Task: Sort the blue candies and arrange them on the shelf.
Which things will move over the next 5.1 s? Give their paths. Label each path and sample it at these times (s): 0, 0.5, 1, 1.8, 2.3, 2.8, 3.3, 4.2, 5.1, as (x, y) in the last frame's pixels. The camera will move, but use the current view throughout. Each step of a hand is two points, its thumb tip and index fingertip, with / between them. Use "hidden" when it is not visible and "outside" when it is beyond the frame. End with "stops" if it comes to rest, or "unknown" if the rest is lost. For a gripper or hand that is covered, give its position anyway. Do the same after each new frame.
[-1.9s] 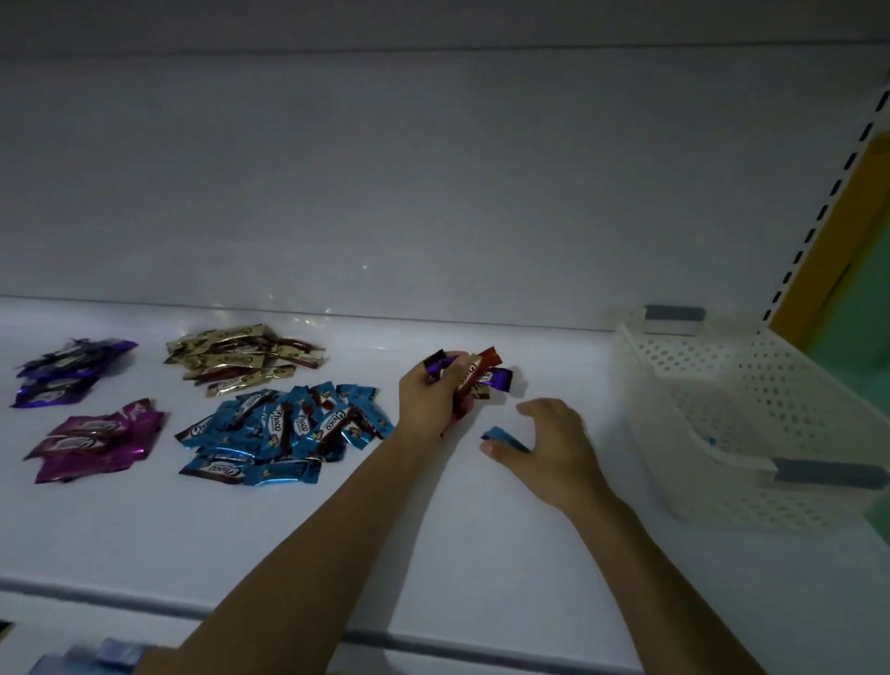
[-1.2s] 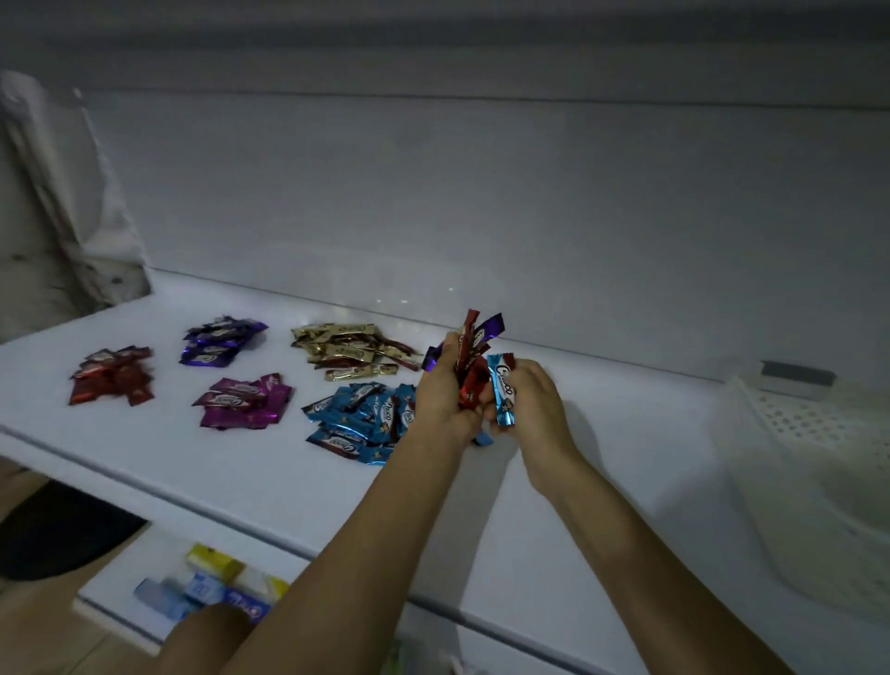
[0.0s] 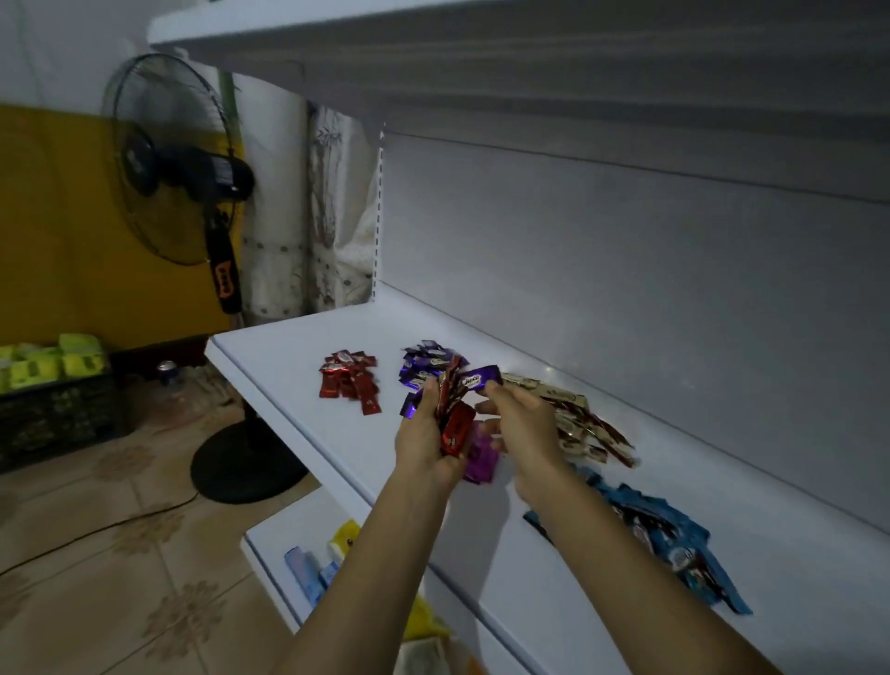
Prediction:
bunch of mixed candies: (448, 406) (378, 389) (378, 369) (299, 366) (307, 366) (396, 376) (480, 388) (331, 367) (331, 375)
purple candy: (480, 377) (448, 341) (438, 342) hidden hidden hidden hidden hidden hidden
red candy: (458, 429) (383, 405) (386, 397) (357, 359) hidden hidden hidden hidden hidden
red candy: hidden hidden hidden hidden (326, 359) (416, 360) (514, 371) (354, 350) (343, 346)
left hand: (440, 379)/(461, 385) (374, 363)/(383, 373) (379, 351)/(392, 359) (300, 352)/(304, 351) (310, 351)/(316, 349) (411, 370)/(417, 364) (499, 375)/(501, 379) (333, 351)/(339, 352) (338, 358)/(348, 357)
right hand: (488, 385)/(477, 392) (458, 355)/(451, 356) (373, 369)/(385, 375) (347, 348)/(363, 329) (332, 327)/(335, 337) (406, 356)/(413, 358) (519, 368)/(513, 368) (365, 351)/(352, 347) (356, 360)/(361, 354)

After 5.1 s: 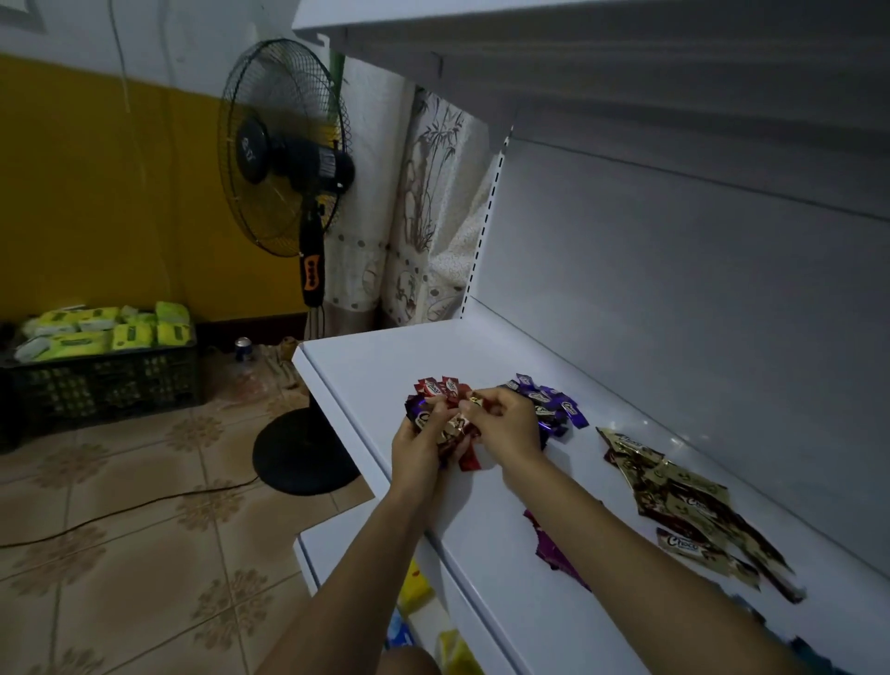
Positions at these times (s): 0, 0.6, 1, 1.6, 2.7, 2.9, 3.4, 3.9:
bunch of mixed candies: (434, 420) (438, 418) (471, 434) (494, 449) (481, 441) (481, 439) (483, 438) (488, 444)
gold candy: (460, 420) (479, 415) (538, 421) (670, 457) hidden hidden hidden hidden
purple candy: hidden hidden hidden hidden (488, 438) (501, 427) (547, 393) (549, 395)
gold candy: hidden hidden (510, 441) (513, 462) (503, 459) (501, 459) stops
left hand: (444, 403)/(454, 401) (468, 426)/(466, 402) (484, 437)/(493, 433) (488, 448)/(507, 441) (485, 445)/(499, 417) (489, 438)/(494, 413) (478, 427)/(487, 416) (481, 430)/(493, 419)
right hand: (461, 405)/(467, 398) (485, 391)/(489, 382) (552, 397)/(552, 393) (676, 438)/(681, 438) (493, 438)/(484, 420) (497, 427)/(494, 418) (561, 396)/(554, 387) (559, 382)/(557, 387)

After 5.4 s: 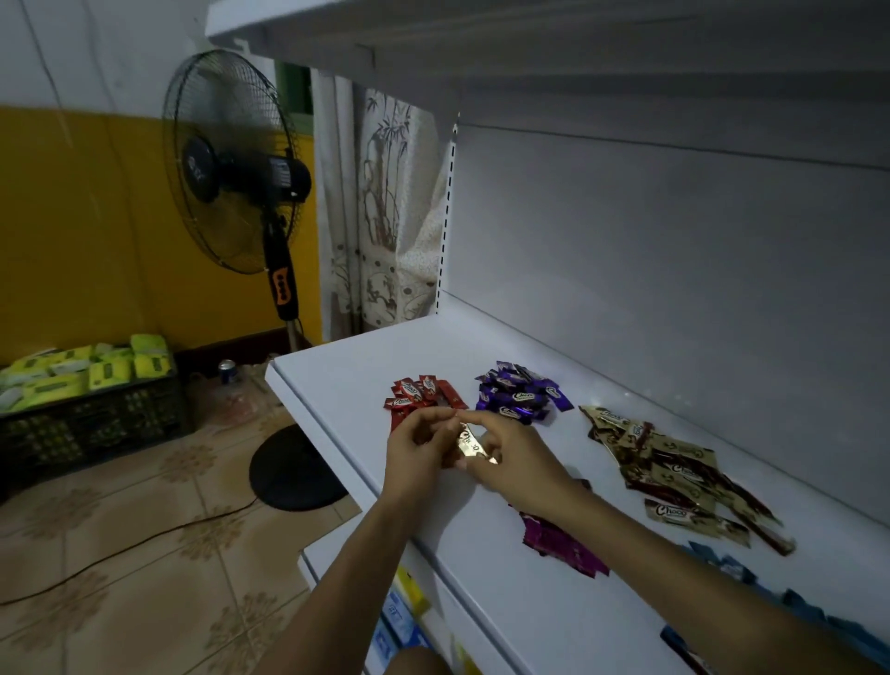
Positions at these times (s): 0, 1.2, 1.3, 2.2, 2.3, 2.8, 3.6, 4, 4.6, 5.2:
gold candy: (474, 444) (663, 447) hidden hidden hidden hidden hidden hidden hidden hidden
red candy: hidden (619, 461) (624, 469) (476, 380) (445, 376) (420, 385) hidden hidden hidden hidden
left hand: (449, 424)/(457, 416) (614, 449)/(607, 417) (617, 449)/(615, 418) (482, 437)/(486, 442) (478, 437)/(485, 444) (471, 434)/(483, 445) (481, 419)/(551, 428) (536, 476)/(517, 456) (579, 512)/(552, 460) outside
right hand: (454, 458)/(448, 411) (691, 450)/(675, 432) (648, 446)/(640, 435) (481, 387)/(481, 381) (451, 377)/(446, 373) (458, 376)/(433, 379) (551, 497)/(537, 484) (542, 370)/(536, 369) (610, 426)/(593, 419) outside

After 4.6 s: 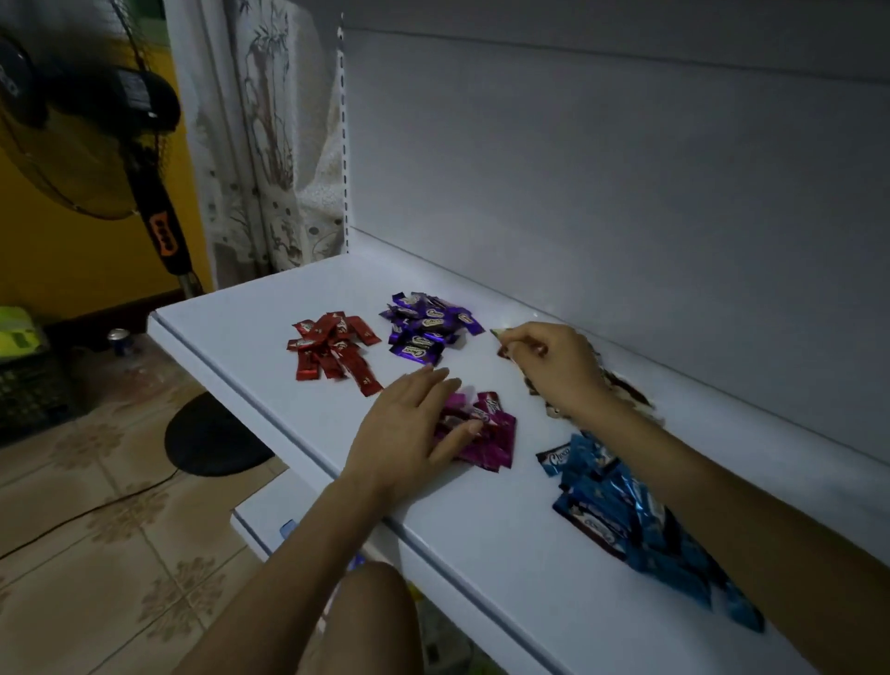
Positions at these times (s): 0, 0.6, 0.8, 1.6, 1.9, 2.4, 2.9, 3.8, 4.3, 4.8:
bunch of blue candies: hidden hidden hidden (744, 534) (754, 522) (728, 422) (764, 488) (863, 574) (867, 551) (823, 516)
blue candy: hidden hidden (790, 566) (802, 559) (812, 556) (834, 561) outside outside outside outside
left hand: (483, 419)/(462, 378) (759, 627)/(745, 510) (756, 620)/(743, 516) (782, 579)/(786, 491) (752, 531)/(770, 496) (736, 450)/(756, 413) (775, 446)/(756, 413) (871, 537)/outside outside (848, 515)/(843, 489)
right hand: (514, 341)/(500, 337) (791, 546)/(762, 524) (759, 556)/(758, 523) (809, 553)/(813, 530) (821, 553)/(826, 534) (834, 548)/(831, 519) (877, 548)/(879, 526) outside outside outside

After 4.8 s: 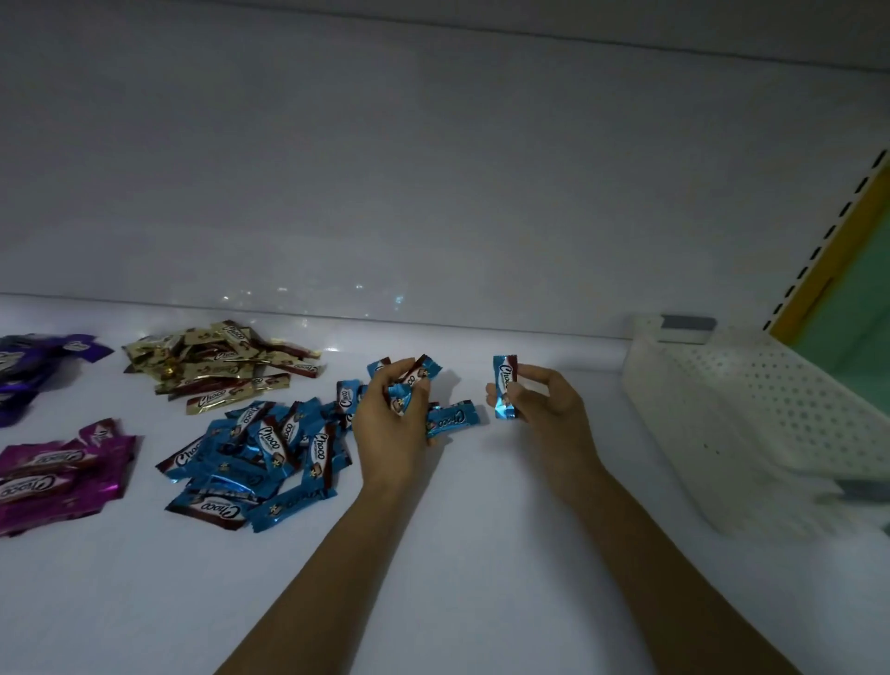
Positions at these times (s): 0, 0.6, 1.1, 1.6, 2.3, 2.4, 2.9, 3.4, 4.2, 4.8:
bunch of blue candies: (407, 385) (409, 389) (411, 383) (416, 382) (415, 383) (415, 382) (417, 380) (416, 383) (419, 391) (427, 394)
blue candy: (506, 385) (496, 418) (493, 363) (507, 368) (514, 388) (506, 387) (508, 363) (520, 368) stops
blue candy: (452, 416) (452, 416) (452, 416) (452, 416) (452, 416) (452, 416) (452, 416) (510, 412) (515, 420) (514, 383)
left hand: (420, 376)/(413, 358) (429, 382)/(418, 362) (435, 378)/(425, 360) (437, 379)/(430, 361) (437, 377)/(428, 361) (437, 377)/(428, 359) (437, 376)/(429, 358) (434, 378)/(428, 360) (435, 383)/(429, 364) (440, 384)/(436, 365)
right hand: (509, 389)/(508, 374) (523, 417)/(491, 406) (496, 377)/(494, 352) (518, 376)/(522, 346) (499, 377)/(510, 376) (503, 382)/(514, 390) (518, 367)/(513, 351) (525, 418)/(509, 413) (501, 414)/(531, 405) (511, 399)/(516, 381)

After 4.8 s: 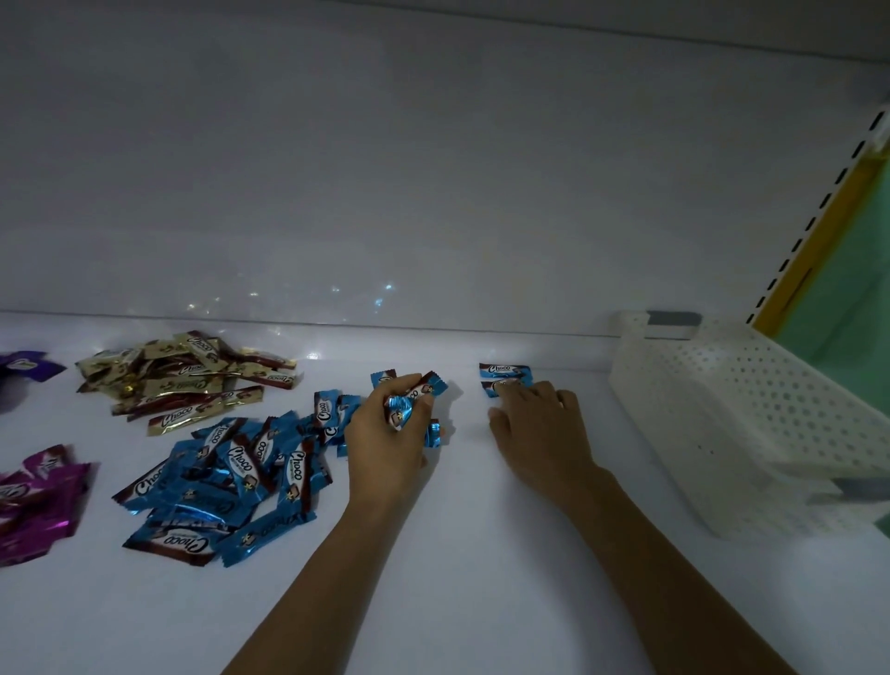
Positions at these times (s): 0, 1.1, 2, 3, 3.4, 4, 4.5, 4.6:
bunch of blue candies: (409, 402) (429, 415) (440, 432) (432, 419) (423, 412) (420, 415) (431, 416) (437, 414)
blue candy: hidden hidden (472, 405) (498, 419) (500, 417) stops
blue candy: hidden hidden hidden hidden hidden (425, 425) (446, 438) (459, 432)
left hand: (422, 392)/(417, 371) (446, 406)/(442, 369) (467, 418)/(471, 385) (455, 404)/(439, 372) (425, 377)/(434, 377) (423, 398)/(431, 367) (435, 406)/(443, 372) (441, 412)/(444, 374)
right hand: (497, 404)/(501, 384) (507, 392)/(513, 384) (492, 385)/(482, 404) (510, 402)/(501, 387) (454, 399)/(463, 413) (418, 447)/(431, 398) (455, 431)/(459, 416) (467, 422)/(474, 422)

